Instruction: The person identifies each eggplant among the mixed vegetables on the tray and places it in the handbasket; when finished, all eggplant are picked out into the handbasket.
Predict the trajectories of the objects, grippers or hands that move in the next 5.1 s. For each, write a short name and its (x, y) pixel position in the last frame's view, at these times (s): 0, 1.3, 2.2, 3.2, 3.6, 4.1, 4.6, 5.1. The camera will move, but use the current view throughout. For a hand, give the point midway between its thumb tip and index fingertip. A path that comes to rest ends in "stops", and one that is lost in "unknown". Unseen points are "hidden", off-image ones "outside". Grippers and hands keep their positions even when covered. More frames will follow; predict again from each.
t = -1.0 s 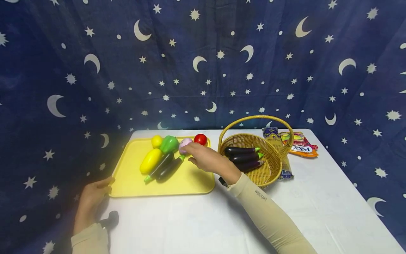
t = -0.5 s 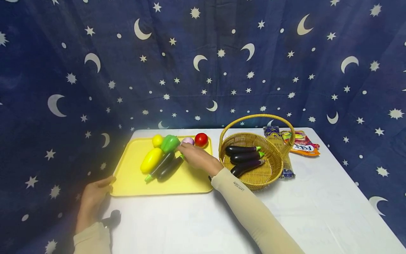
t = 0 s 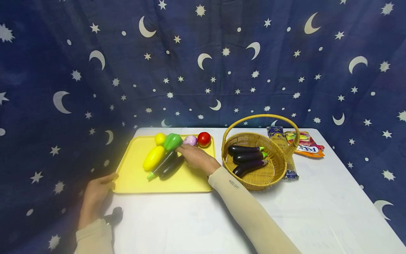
dark purple eggplant: (172, 167) (174, 171) (180, 169) (200, 167) (213, 166) (235, 157) (250, 161) (253, 168)
right hand: (182, 155) (183, 162) (193, 157) (216, 161) (230, 159) (252, 151) (265, 153) (270, 160)

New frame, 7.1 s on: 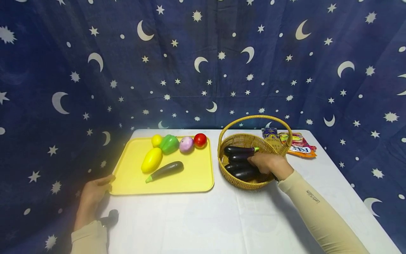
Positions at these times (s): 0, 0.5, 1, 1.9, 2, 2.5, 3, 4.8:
right hand: (259, 169) (260, 171) (253, 163) (231, 155) (226, 156) (183, 158) (175, 159) (177, 167)

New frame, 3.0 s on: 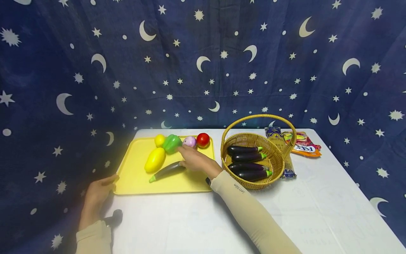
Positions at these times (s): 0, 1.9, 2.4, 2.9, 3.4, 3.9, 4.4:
slender dark purple eggplant: (169, 170) (169, 167) (173, 166) (202, 158) (228, 157) (250, 145) hidden
right hand: (178, 159) (180, 167) (184, 164) (213, 158) (240, 155) (259, 141) unknown

